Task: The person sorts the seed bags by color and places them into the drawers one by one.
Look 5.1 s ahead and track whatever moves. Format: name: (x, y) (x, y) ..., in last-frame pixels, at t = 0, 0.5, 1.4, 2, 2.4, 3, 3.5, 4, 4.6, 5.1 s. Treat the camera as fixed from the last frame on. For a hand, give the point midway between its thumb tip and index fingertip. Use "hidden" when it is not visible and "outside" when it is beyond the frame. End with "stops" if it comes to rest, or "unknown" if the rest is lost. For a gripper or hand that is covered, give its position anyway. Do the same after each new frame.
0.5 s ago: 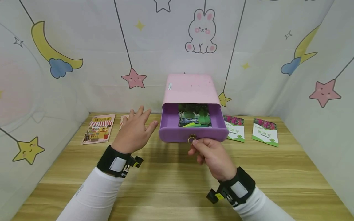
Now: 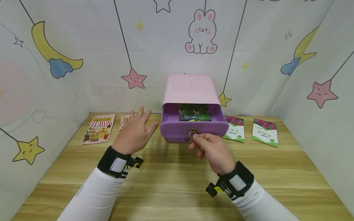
purple drawer with ring pull: (194, 127) (193, 121) (192, 113) (192, 111) stops
right hand: (189, 139) (188, 132) (187, 123) (186, 120) (186, 118) (186, 117) (186, 117) (189, 122) (189, 131) (187, 133)

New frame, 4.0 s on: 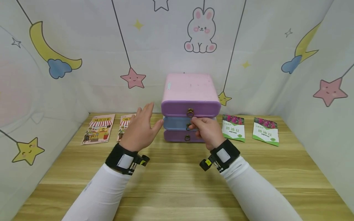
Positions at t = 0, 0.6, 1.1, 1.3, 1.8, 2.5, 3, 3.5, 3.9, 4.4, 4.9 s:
blue drawer with ring pull: (184, 123) (184, 123) (184, 123) (184, 123) (193, 123) (193, 121) (194, 121) (194, 121) (193, 122) (194, 124) (194, 125)
left hand: (156, 111) (159, 105) (165, 102) (167, 101) stops
right hand: (188, 121) (188, 131) (186, 133) (186, 133) (185, 132) (184, 132) (184, 132) (184, 132) (185, 132) (185, 134) (186, 135)

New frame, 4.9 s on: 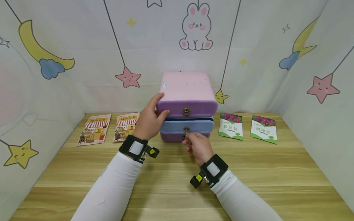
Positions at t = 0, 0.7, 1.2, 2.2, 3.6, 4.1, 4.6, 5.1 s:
blue drawer with ring pull: (187, 126) (187, 129) (187, 131) (188, 133) (188, 137) stops
right hand: (183, 135) (184, 139) (184, 142) (185, 147) (187, 156) (186, 157) (186, 158) (185, 160)

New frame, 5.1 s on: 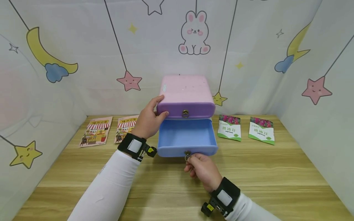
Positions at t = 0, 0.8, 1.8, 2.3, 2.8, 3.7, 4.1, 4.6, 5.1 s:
left hand: (164, 104) (163, 104) (158, 106) (154, 111) (150, 116) (144, 119) (143, 120) unknown
right hand: (184, 159) (184, 161) (190, 163) (215, 143) (231, 125) (228, 118) (227, 122) (225, 131) (224, 132)

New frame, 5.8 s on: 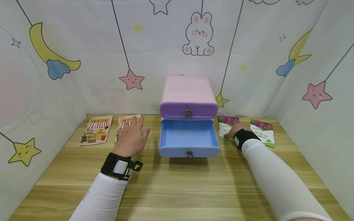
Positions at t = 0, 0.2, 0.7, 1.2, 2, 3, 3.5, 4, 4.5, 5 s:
white and green seed packet with pink flowers: (228, 128) (227, 128) (229, 128) (230, 126) (238, 116) (249, 97) (237, 99) (212, 108) (197, 116) (187, 124)
right hand: (225, 135) (225, 136) (227, 137) (232, 136) (241, 122) (249, 108) (236, 106) (215, 114) (201, 122) (191, 130)

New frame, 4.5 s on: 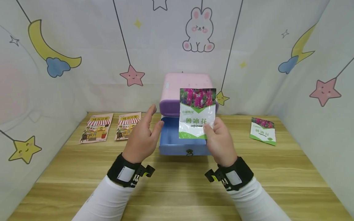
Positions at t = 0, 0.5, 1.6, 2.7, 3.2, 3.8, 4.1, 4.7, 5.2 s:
white and green seed packet with pink flowers: (197, 114) (186, 121) (177, 121) (170, 125) (171, 131) (172, 137) (174, 139) (179, 136) (180, 133)
left hand: (157, 112) (167, 117) (160, 115) (155, 116) (156, 121) (160, 126) (163, 127) (168, 125) (170, 124)
right hand: (202, 119) (191, 127) (199, 126) (226, 118) (223, 119) (222, 122) (221, 122) unknown

